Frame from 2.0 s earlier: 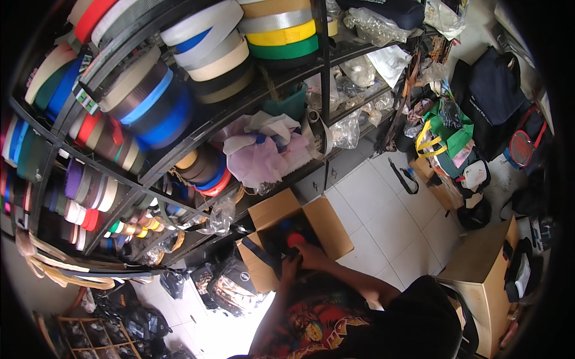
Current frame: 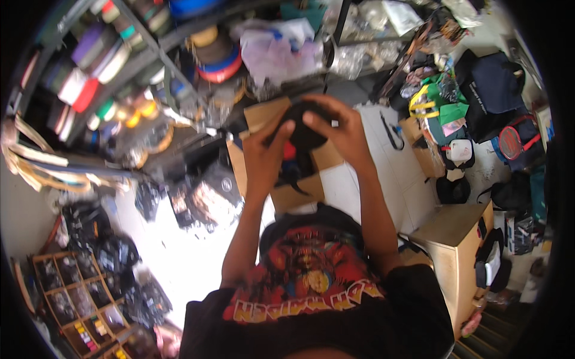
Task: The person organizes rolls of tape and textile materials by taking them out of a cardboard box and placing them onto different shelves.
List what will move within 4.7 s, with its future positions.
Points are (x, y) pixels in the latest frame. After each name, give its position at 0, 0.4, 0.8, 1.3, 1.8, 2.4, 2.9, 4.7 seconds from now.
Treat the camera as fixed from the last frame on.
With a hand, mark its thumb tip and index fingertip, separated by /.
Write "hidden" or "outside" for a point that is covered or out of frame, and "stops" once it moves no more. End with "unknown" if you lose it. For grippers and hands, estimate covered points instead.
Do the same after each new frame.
black webbing roll: (305, 125) (317, 163) (320, 163) (304, 158) (289, 167) (285, 159) stops
red webbing roll: (288, 150) (288, 150) (288, 150) (288, 150) (284, 148) (295, 147) (291, 151) outside
left hand: (291, 124)/(285, 111) (311, 163)/(304, 160) (314, 163)/(311, 166) (295, 158)/(293, 161) (298, 170)/(282, 171) (294, 196)/(290, 196) (303, 202)/(299, 200) outside
right hand: (305, 117)/(307, 96) (321, 157)/(323, 155) (316, 152)/(317, 149) (303, 150)/(303, 153) (291, 153)/(281, 142) (299, 154)/(290, 141) (294, 154)/(289, 146) outside

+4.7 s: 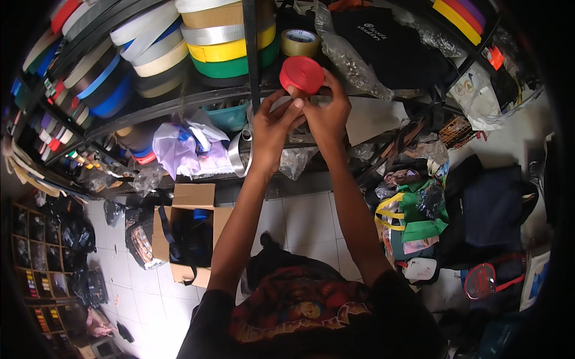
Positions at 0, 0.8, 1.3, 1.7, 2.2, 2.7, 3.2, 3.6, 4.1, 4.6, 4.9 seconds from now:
red webbing roll: (301, 76) (305, 71) (291, 70) stops
blue webbing roll: (200, 215) (200, 215) (200, 215) (200, 215) (200, 215) (204, 213) (195, 225) (242, 197) (298, 52) (295, 54) (292, 52)
left hand: (300, 102)/(293, 95) (283, 163)/(286, 161) (281, 203)/(284, 201) (223, 244)/(222, 244) (212, 245)/(209, 243) (215, 215)/(201, 217) (211, 231)/(189, 221) (259, 212)/(230, 187) (299, 71)/(276, 52) (293, 69)/(272, 54) (287, 110)/(276, 92)
right hand: (292, 94)/(319, 72) (297, 84)/(320, 64) (304, 102)/(319, 86) (298, 214)/(297, 211) (286, 243)/(285, 240) (299, 259)/(300, 255) (277, 246)/(277, 239) (241, 218)/(253, 177) (286, 69)/(317, 41) (285, 65)/(307, 49) (283, 64)/(311, 45)

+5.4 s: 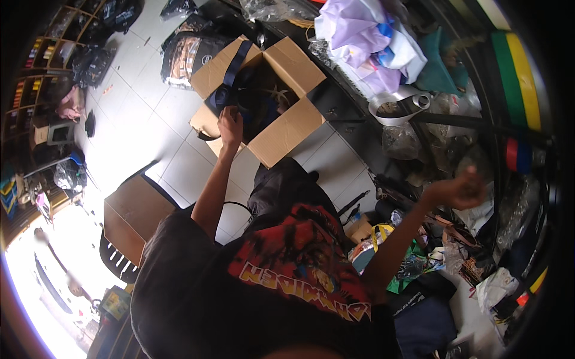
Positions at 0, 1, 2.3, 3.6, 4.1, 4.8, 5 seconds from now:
blue webbing roll: hidden hidden hidden (251, 114) (249, 113) (264, 118) (293, 111)
left hand: (238, 113)/(235, 108) (246, 111)/(245, 101) (247, 122)/(241, 113) (256, 138)/(255, 139) (263, 122)/(250, 124) (267, 129)/(266, 121) (291, 130)/(292, 108)
right hand: (472, 166)/(479, 180) (314, 179)/(318, 173) (313, 183)/(317, 177) (289, 166)/(289, 158) (269, 140)/(271, 132) (277, 128)/(286, 113) (301, 129)/(312, 108)

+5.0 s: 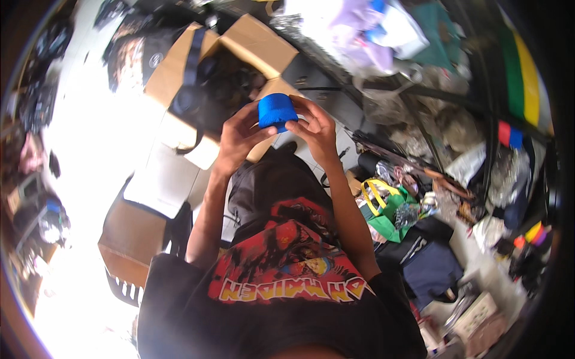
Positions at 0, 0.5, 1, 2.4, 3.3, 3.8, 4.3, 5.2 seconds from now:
blue webbing roll: (277, 112) (468, 176) (531, 152) stops
left hand: (275, 130)/(269, 102) (453, 162)/(459, 129) (520, 128)/(527, 117) (245, 127)/(242, 122) (231, 122)/(209, 118) (224, 103)/(218, 96) (227, 88)/(213, 79) (207, 110)/(199, 115)
right hand: (287, 126)/(292, 98) (426, 171)/(466, 167) (519, 128)/(524, 131) (320, 145)/(318, 136) (242, 101)/(239, 95) (231, 96)/(226, 84) (237, 70)/(234, 61) (203, 110)/(189, 88)

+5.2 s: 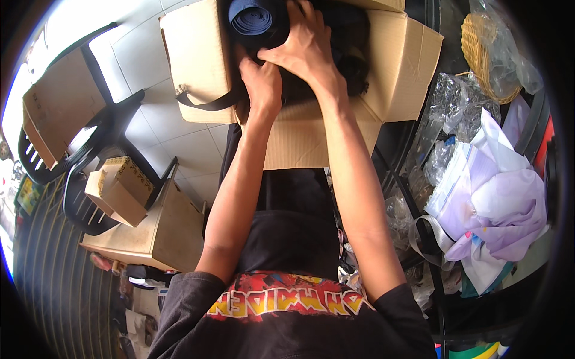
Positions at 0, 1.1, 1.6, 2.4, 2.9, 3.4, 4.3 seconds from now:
navy webbing roll with loose end: (252, 18) (283, 21) (344, 48) (394, 150) hidden hidden hidden
cream webbing roll: hidden hidden (285, 52) (388, 234) (390, 308) outside outside
left hand: (272, 48)/(253, 39) (286, 26)/(258, 6) (307, 75)/(254, 42) (386, 236)/(391, 196) (394, 296)/(403, 276) outside/(419, 346) (432, 329)/(450, 345)
right hand: (268, 44)/(288, 0) (277, 28)/outside (329, 62)/(371, 44) (387, 238)/(409, 216) (361, 308)/(403, 304) (396, 355)/outside outside/(403, 353)

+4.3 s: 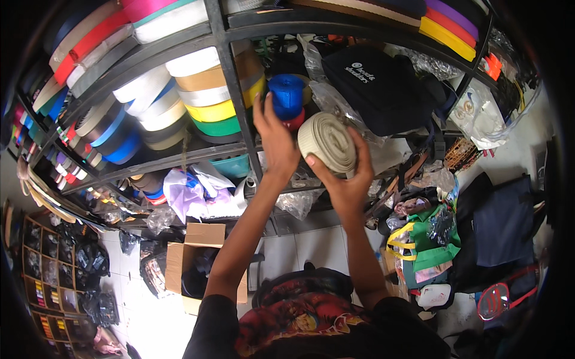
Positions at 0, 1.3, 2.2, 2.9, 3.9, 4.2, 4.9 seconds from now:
cream webbing roll: (327, 144) (308, 149) (347, 34) outside outside outside outside
left hand: (301, 125)/(268, 94) (281, 132)/(282, 120) (271, 124)/(262, 103) (280, 35)/(252, 3) (290, 34)/(259, 1) (270, 32)/(249, 2) (251, 42)/outside
right hand: (310, 160)/(348, 130) (298, 162)/(332, 134) (324, 60)/(394, 24) outside (274, 4)/outside (251, 3)/outside (269, 11)/outside

